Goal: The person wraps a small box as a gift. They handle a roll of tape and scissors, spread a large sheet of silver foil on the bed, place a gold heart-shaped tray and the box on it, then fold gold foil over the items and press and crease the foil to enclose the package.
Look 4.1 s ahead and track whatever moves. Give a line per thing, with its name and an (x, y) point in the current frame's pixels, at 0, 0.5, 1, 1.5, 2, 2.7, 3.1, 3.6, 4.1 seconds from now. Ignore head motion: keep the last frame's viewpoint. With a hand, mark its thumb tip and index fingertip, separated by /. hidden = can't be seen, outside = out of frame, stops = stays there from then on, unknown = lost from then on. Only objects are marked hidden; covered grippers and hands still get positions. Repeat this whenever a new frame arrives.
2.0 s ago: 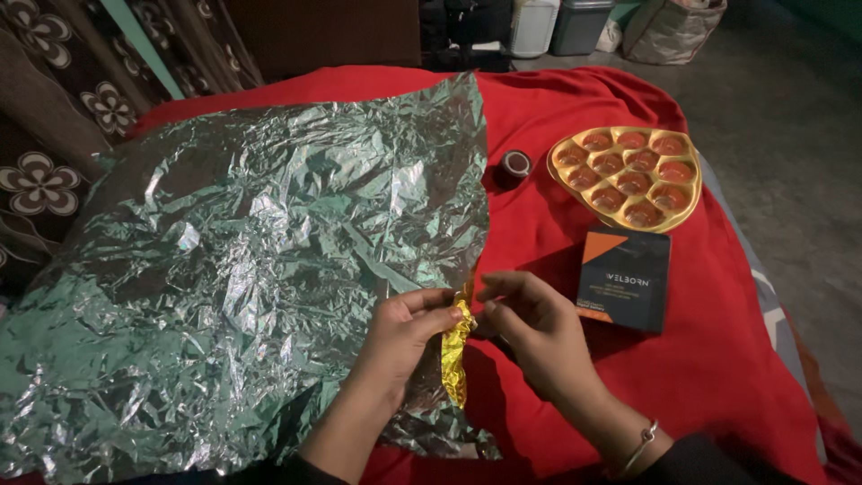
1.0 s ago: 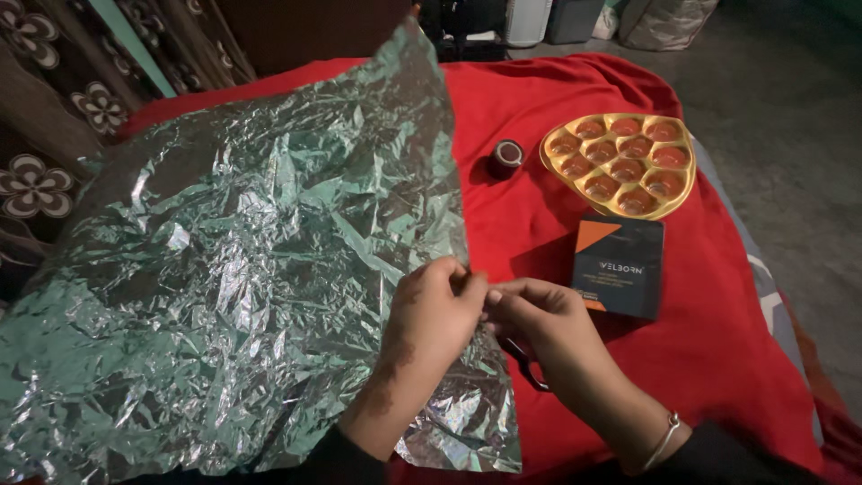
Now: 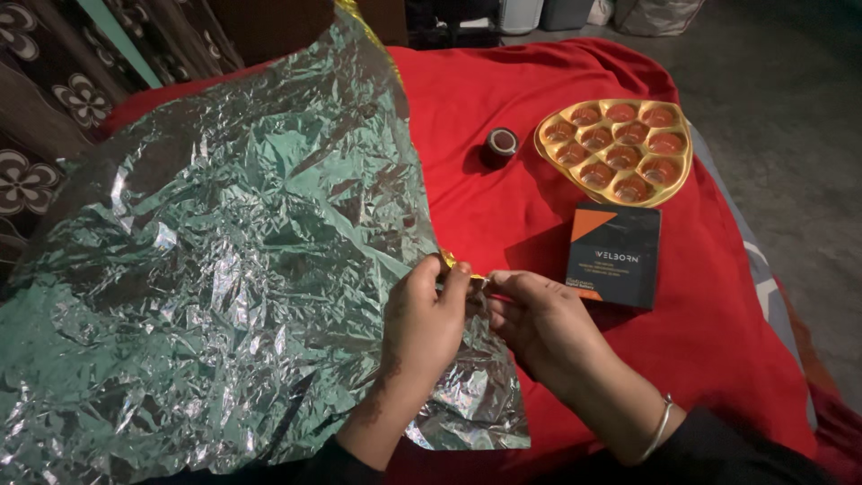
large silver and gold foil sheet: (242, 249) (239, 249) (233, 244) (264, 220) stops
small scrap of clear tape: (481, 279) (486, 278) (536, 261) (588, 235) (596, 245) (589, 251) (572, 252) (739, 177) (759, 172)
left hand: (464, 266)/(456, 288) (459, 262)/(451, 283) (429, 240)/(430, 262) (569, 260)/(566, 223) (583, 252)/(581, 235) (581, 264)/(575, 259) (562, 260)/(563, 265) (590, 258)/(572, 236) (612, 270)/(543, 236)
right hand: (508, 278)/(495, 282) (513, 277)/(498, 280) (557, 267)/(539, 272) (626, 237)/(603, 234) (625, 237)/(605, 246) (617, 242)/(600, 241) (606, 246)/(588, 250) (768, 186)/(761, 172) (792, 183)/(769, 169)

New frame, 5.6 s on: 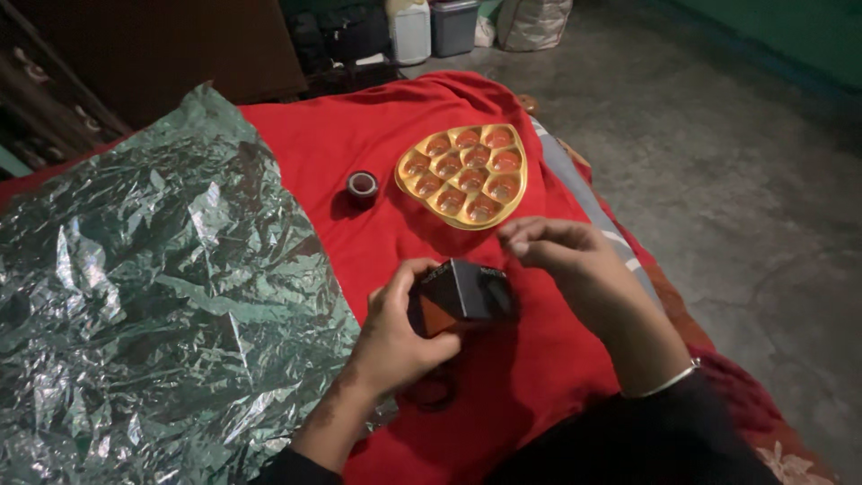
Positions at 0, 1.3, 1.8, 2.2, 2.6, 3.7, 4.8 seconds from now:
large silver and gold foil sheet: (135, 303) (135, 303) (135, 303) (135, 303) (135, 303) (135, 303) (146, 321)
gold heart-shaped tray: (463, 174) (463, 174) (463, 174) (463, 172) (484, 158) (366, 258) (473, 167)
black and orange Welborn box: (461, 296) (469, 305) (458, 293) (435, 281) (401, 254) hidden (407, 264)
left hand: (455, 332)/(438, 270) (452, 339)/(443, 275) (445, 328)/(436, 270) (425, 265)/(411, 247) (378, 235)/(382, 249) (287, 263)/(254, 225) (161, 404)/(103, 362)
right hand: (527, 248)/(522, 247) (483, 264)/(469, 269) (471, 257)/(465, 268) (517, 183)/(540, 180) (538, 205)/(539, 196) (474, 235)/(451, 235) (508, 205)/(493, 209)

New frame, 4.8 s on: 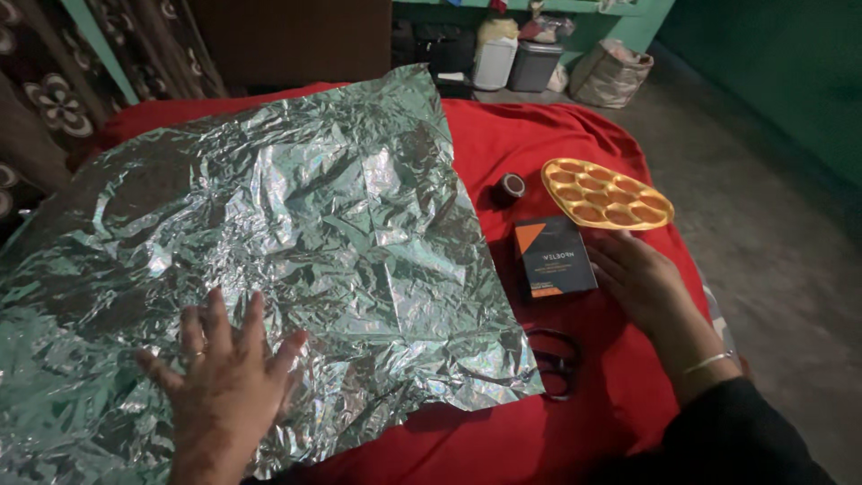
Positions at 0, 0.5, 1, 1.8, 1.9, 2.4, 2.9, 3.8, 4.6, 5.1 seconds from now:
large silver and gold foil sheet: (269, 263) (274, 244) (260, 243) (283, 235) (281, 238) (267, 248) (264, 237) (277, 238) (281, 207) (272, 208)
gold heart-shaped tray: (606, 194) (600, 195) (540, 199) (540, 199) (540, 199) (540, 199) (540, 199) (540, 199) hidden hidden
left hand: (301, 337)/(252, 287) (292, 308)/(253, 270) (277, 292)/(263, 252) (256, 327)/(236, 271) (252, 330)/(233, 272) (238, 332)/(237, 300) (303, 358)/(253, 285) (10, 345)/outside (18, 395)/(38, 409) outside/(16, 411)
right hand: (629, 235)/(603, 237) (603, 225)/(577, 234) (342, 329)/(333, 281) (305, 318)/(328, 259) (326, 320)/(344, 265) (407, 328)/(418, 281) (392, 347)/(396, 313) (385, 357)/(385, 289) (209, 340)/(203, 282) (211, 341)/(194, 284)

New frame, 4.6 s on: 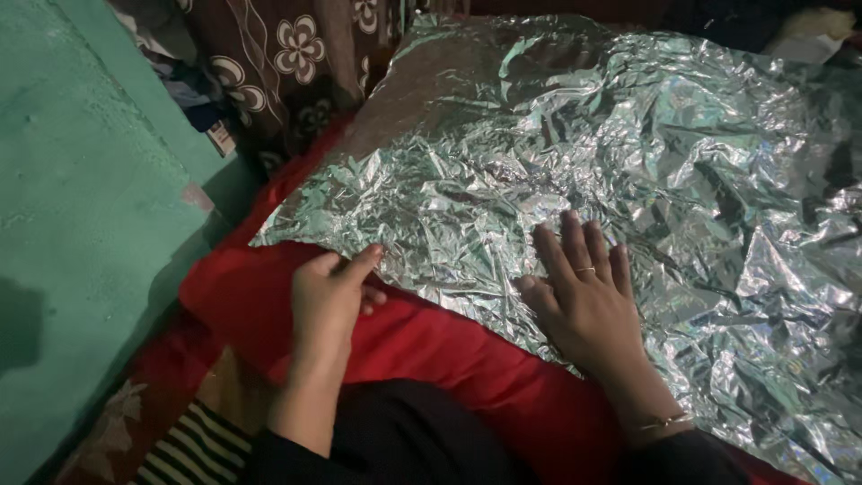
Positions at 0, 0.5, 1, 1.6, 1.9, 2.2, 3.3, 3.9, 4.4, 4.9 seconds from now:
large silver and gold foil sheet: (606, 182) (594, 178) (589, 186) (583, 201) (576, 204) (569, 201) (576, 195) (547, 189) (545, 199) (548, 205)
left hand: (375, 249)/(374, 265) (359, 245)/(360, 259) (405, 263)/(406, 295) (443, 286)/(447, 304) (444, 287)/(447, 307) (480, 273)/(474, 287) (537, 278)/(538, 267) (533, 279)/(524, 276) (545, 288)/(533, 276) (543, 298)/(542, 285)
right hand: (528, 282)/(544, 227) (525, 282)/(538, 225) (518, 278)/(536, 220) (512, 286)/(525, 238) (515, 283)/(529, 232) (503, 329)/(513, 280) (580, 287)/(546, 282) (555, 292)/(538, 289) (557, 266)/(541, 279) (565, 271)/(549, 280)

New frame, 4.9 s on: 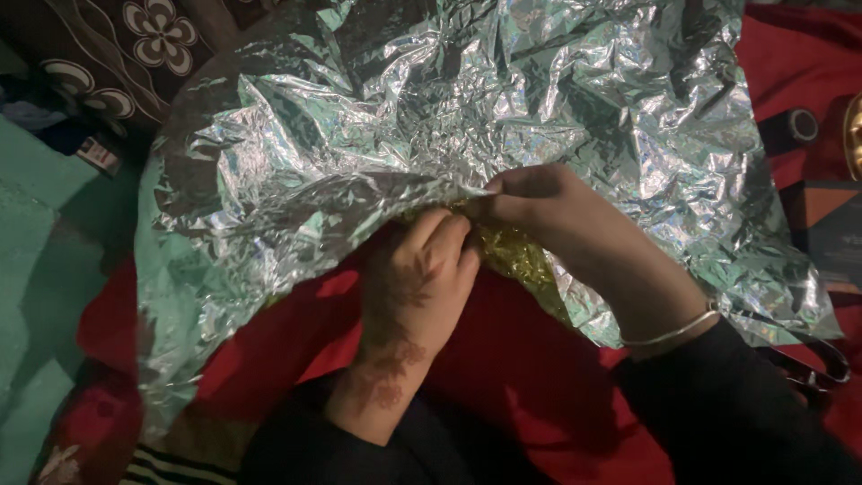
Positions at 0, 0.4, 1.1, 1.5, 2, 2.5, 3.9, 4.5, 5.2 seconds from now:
large silver and gold foil sheet: (458, 135) (476, 150) (509, 125) (518, 143) (506, 143) (486, 143) (466, 140) (494, 144) (518, 157)
left hand: (468, 244)/(464, 230) (482, 252)/(473, 229) (491, 273)/(474, 256) (434, 179)/(411, 107) (257, 163)/(208, 124) (464, 147)/(437, 76) (470, 155)/(426, 76) (419, 145)/(378, 72) (542, 245)/(520, 168)
right hand: (490, 209)/(479, 220) (478, 204)/(480, 216) (524, 208)/(523, 158) (503, 210)/(521, 127) (491, 210)/(502, 141) (474, 167)/(485, 94) (617, 22)/outside (583, 172)/(593, 112) (635, 239)/(665, 181)

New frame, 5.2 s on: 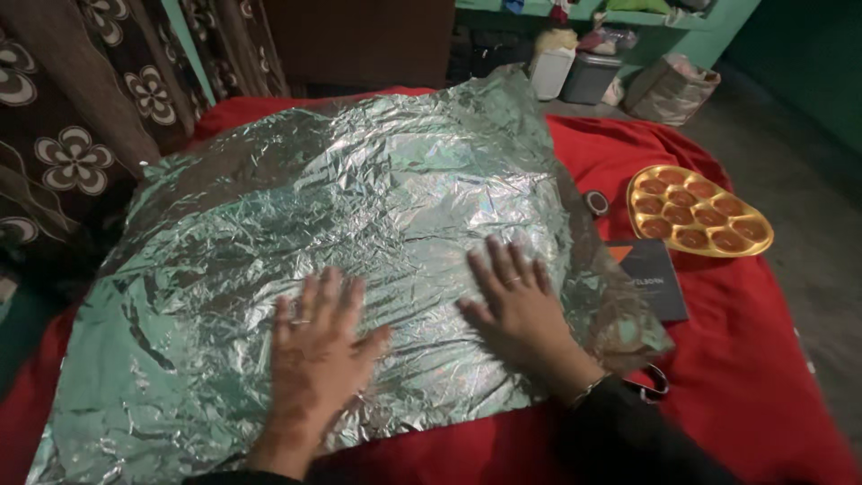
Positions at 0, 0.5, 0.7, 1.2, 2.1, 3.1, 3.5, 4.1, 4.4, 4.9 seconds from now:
large silver and gold foil sheet: (350, 263) (355, 260) (354, 262) (374, 248) (362, 251) (352, 266) stops
gold heart-shaped tray: (695, 212) (695, 212) (695, 212) (695, 212) (695, 212) (695, 212) (695, 212) (695, 212) (698, 216) (736, 184)
left hand: (389, 329)/(359, 269) (245, 308)/(204, 275) (366, 333)/(353, 280) (128, 354)/(80, 302) (313, 230)/(299, 166) (372, 297)/(338, 248) (492, 354)/(462, 291) (519, 398)/(496, 346) (517, 395)/(496, 348) (506, 371)/(495, 340)
right hand: (465, 306)/(475, 256) (484, 287)/(500, 238) (412, 304)/(422, 247) (412, 299)/(423, 247) (357, 237)/(368, 185) (403, 230)/(411, 178) (631, 283)/(659, 236) (701, 279)/(682, 290) (732, 258)/(721, 261) (774, 248)/(766, 246)

